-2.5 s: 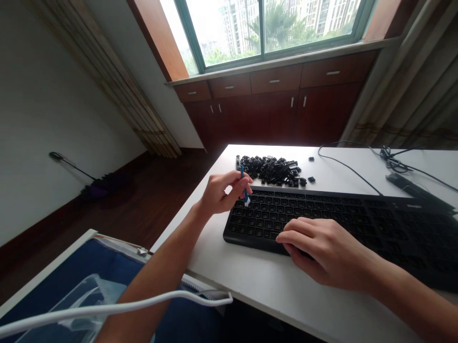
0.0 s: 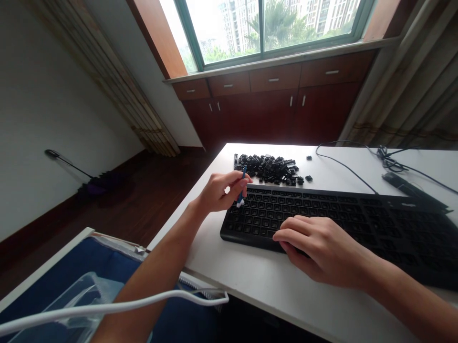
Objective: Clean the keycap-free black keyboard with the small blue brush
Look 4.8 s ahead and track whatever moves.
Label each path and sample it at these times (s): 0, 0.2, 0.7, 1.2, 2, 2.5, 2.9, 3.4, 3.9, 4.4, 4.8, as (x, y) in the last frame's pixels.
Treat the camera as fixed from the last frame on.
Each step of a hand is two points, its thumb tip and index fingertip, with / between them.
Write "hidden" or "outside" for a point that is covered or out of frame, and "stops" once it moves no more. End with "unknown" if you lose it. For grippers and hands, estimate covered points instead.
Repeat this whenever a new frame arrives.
small blue brush: (243, 187) (244, 188) (240, 183) (242, 187) (244, 186) (248, 190) (246, 184) (246, 188) (245, 185) (249, 171) (258, 168)
left hand: (246, 185)/(252, 184) (248, 187)/(251, 187) (243, 183)/(249, 180) (246, 187)/(251, 185) (248, 188)/(251, 189) (252, 190)/(255, 190) (248, 186)/(254, 184) (249, 189)/(250, 190) (248, 186)/(253, 186) (251, 179)/(249, 182) (256, 175)/(258, 170)
right hand: (289, 246)/(277, 244) (289, 246)/(277, 244) (289, 247)/(276, 244) (289, 247)/(276, 244) (288, 246)/(277, 243) (288, 246)/(276, 244) (288, 246)/(276, 242) (289, 246)/(277, 244) (289, 246)/(276, 240) (295, 237)/(278, 228) (280, 196)/(274, 174)

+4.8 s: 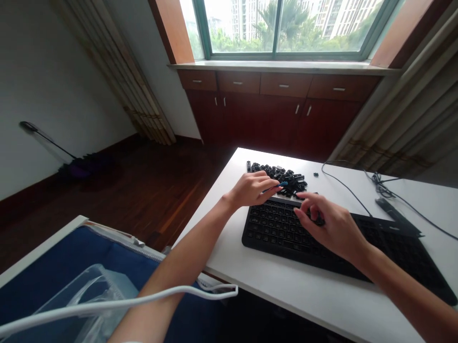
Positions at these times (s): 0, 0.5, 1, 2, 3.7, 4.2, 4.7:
small blue brush: (280, 186) (268, 179) (287, 188) (278, 195) (286, 199) (281, 199) (277, 199)
left hand: (278, 192)/(279, 187) (268, 185)/(266, 186) (250, 205)/(250, 188) (249, 217)/(251, 209) stops
right hand: (301, 214)/(298, 196) (266, 178)/(266, 178) (292, 184)/(287, 189) (281, 196)/(282, 198) (285, 199)/(293, 201) unknown

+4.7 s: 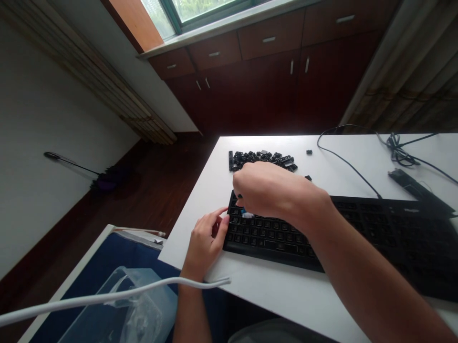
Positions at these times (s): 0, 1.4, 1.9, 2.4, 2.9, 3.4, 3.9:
small blue brush: (242, 204) hidden (256, 204) (247, 214) (256, 205) (250, 209) (233, 214)
left hand: (226, 220)/(227, 210) (227, 220)/(229, 210) (227, 220)/(229, 210) (227, 220)/(228, 211) (226, 220)/(229, 210) (225, 220)/(228, 209) (213, 217)/(213, 204)

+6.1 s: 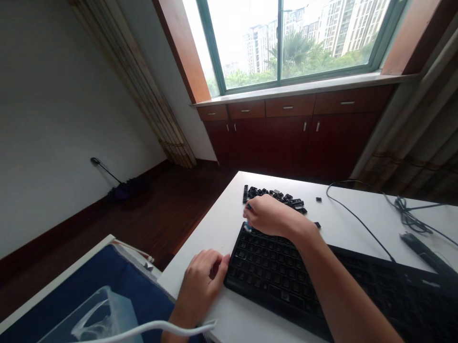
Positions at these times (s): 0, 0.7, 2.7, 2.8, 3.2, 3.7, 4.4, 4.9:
small blue brush: (248, 216) (244, 214) (266, 235) (266, 233) (267, 224) (256, 227) (276, 224) (281, 224)
right hand: (250, 212)/(255, 222) (244, 209)/(249, 222) (263, 228)/(264, 234) unknown

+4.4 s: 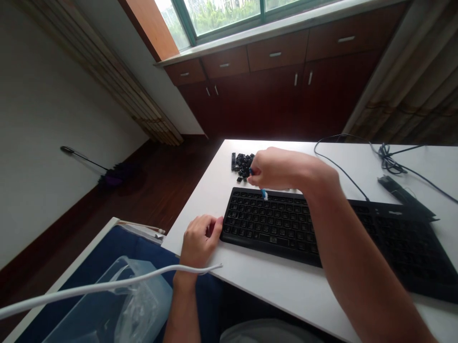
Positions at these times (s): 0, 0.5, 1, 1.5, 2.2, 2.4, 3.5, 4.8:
small blue brush: (258, 184) (263, 184) (267, 183) (274, 181) (256, 186) (250, 188) (243, 191) (220, 186)
right hand: (251, 184)/(262, 187) (254, 182)/(263, 183) (258, 179)/(268, 182) (266, 179)/(275, 181) (257, 185)/(262, 186) (250, 186)/(253, 187) (241, 190)/(244, 191) (217, 188)/(228, 192)

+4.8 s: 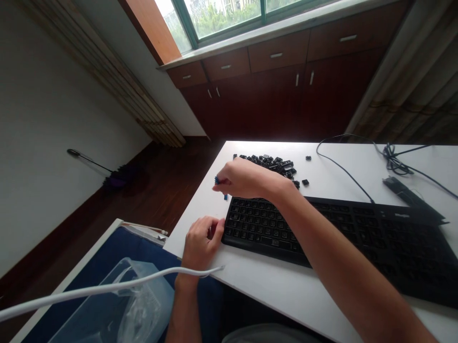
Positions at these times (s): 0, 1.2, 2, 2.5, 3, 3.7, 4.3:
small blue brush: (222, 188) (229, 192) (229, 193) (232, 193) stops
right hand: (218, 190)/(230, 193) (228, 191)/(234, 194) (227, 196)/(232, 197) (236, 196)/(234, 197) (228, 194)/(234, 194) (226, 192)/(231, 194) (232, 193)/(235, 195)

